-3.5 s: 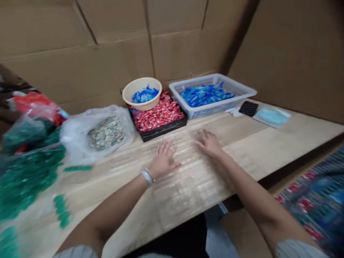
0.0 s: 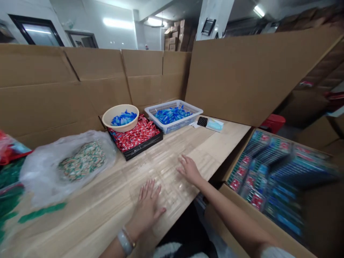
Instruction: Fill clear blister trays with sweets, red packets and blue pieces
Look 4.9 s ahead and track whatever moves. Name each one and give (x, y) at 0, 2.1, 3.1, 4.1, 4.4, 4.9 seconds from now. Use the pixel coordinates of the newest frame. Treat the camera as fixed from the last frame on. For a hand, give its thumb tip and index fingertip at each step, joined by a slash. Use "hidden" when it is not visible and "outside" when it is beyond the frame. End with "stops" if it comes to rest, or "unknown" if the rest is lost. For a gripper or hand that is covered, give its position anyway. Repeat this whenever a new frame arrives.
left hand: (164, 208)/(162, 186) (76, 157)/(80, 157) (85, 160)/(85, 154) (83, 157)/(85, 159) (85, 158)/(87, 157) (89, 158)/(92, 158)

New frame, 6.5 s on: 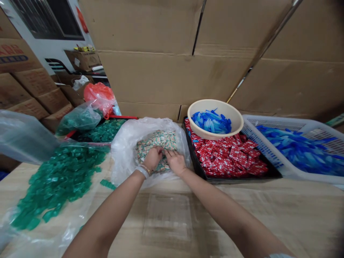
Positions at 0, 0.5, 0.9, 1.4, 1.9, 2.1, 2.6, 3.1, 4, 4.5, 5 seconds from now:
small stack of green-and-white sweets: (162, 152) (162, 153) (159, 154) (153, 139) (159, 141) (167, 160) (161, 162) (167, 159) (170, 164) (164, 158) (167, 183)
small stack of green-and-white sweets: (166, 154) (166, 153) (163, 156) (164, 155) (174, 157) (174, 160) (176, 163) (174, 169) (176, 173) (173, 161) (194, 184)
left hand: (160, 154)/(165, 152) (160, 154)/(165, 153) (158, 158)/(163, 156) (155, 143)/(157, 141) (161, 145)/(162, 146) (167, 165)/(170, 165) (162, 165)/(164, 167) (165, 162)/(167, 161) (169, 167)/(173, 168) (168, 162)/(165, 158) (172, 188)/(171, 183)
right hand: (168, 157)/(164, 151) (165, 155)/(163, 151) (163, 157)/(161, 156) (164, 157)/(162, 155) (174, 159)/(173, 157) (173, 161)/(174, 161) (175, 164)/(173, 161) (174, 171)/(169, 170) (176, 175)/(171, 173) (175, 162)/(177, 160) (192, 185)/(192, 181)

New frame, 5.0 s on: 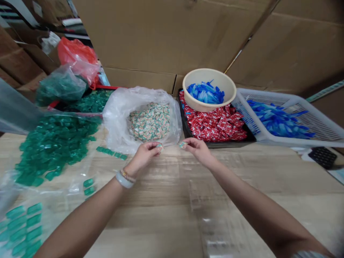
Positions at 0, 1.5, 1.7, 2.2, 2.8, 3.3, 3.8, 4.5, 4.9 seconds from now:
small stack of green-and-white sweets: (160, 146) (164, 154) (167, 156) (171, 160) stops
small stack of green-and-white sweets: (183, 145) (169, 155) (172, 156) (218, 151) (209, 154) (209, 154) (206, 153) (201, 151) (201, 151)
left hand: (164, 147)/(163, 145) (166, 157)/(168, 150) (170, 159)/(172, 152) (205, 161)/(207, 158) (206, 162)/(209, 157) (205, 160)/(211, 153) (150, 106)/(162, 110) (152, 111)/(153, 110) (151, 113)/(153, 110)
right hand: (181, 145)/(181, 143) (168, 157)/(164, 154) (171, 159)/(166, 153) (217, 157)/(212, 155) (212, 153)/(209, 155) (210, 154)/(206, 153) (168, 112)/(165, 120) (164, 108)/(161, 108) (164, 111)/(161, 110)

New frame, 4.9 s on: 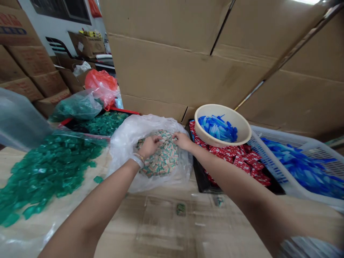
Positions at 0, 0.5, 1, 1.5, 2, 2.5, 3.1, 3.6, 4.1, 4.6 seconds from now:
small stack of green-and-white sweets: (160, 140) (159, 150) (157, 152) (158, 152) (157, 157) (159, 158) (160, 158) (158, 155) (156, 159) (158, 161)
small stack of green-and-white sweets: (174, 138) (164, 150) (162, 153) (163, 153) (162, 158) (163, 158) (165, 158) (176, 148) (175, 150) (171, 144)
left hand: (161, 143)/(164, 140) (158, 154)/(163, 146) (158, 153)/(160, 151) (158, 155)/(162, 151) (155, 160)/(162, 155) (157, 161)/(163, 156) (160, 160)/(165, 157) (158, 158)/(160, 154) (157, 160)/(159, 161) (160, 163)/(163, 163)
right hand: (174, 142)/(171, 140) (163, 153)/(160, 152) (162, 154)/(160, 153) (164, 155)/(161, 156) (163, 161)/(161, 160) (164, 161)/(161, 156) (165, 161)/(161, 156) (177, 150)/(174, 148) (177, 153)/(173, 153) (171, 147)/(168, 148)

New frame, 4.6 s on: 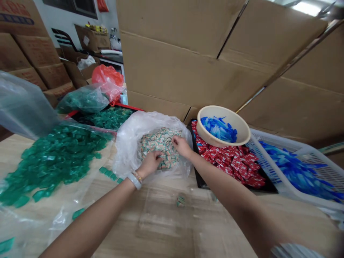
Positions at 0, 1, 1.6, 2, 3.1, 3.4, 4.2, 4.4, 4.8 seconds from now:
small stack of green-and-white sweets: (161, 156) (161, 157) (161, 157) (161, 157) (165, 159) (166, 159) (248, 246) (247, 246) outside
small stack of green-and-white sweets: (174, 141) (174, 149) (173, 148) (175, 151) (169, 158) (168, 156) outside outside outside
left hand: (163, 158)/(166, 158) (161, 159)/(164, 156) (162, 159)/(164, 157) (161, 159)/(164, 157) (166, 163)/(170, 165) (167, 163)/(170, 163) (251, 257)/(249, 248) (252, 257)/(249, 255) outside/(250, 256)
right hand: (174, 144)/(170, 145) (174, 153)/(173, 153) (172, 151)/(171, 152) (172, 152)/(172, 149) (171, 158)/(166, 153) (170, 157)/(166, 154) outside outside outside

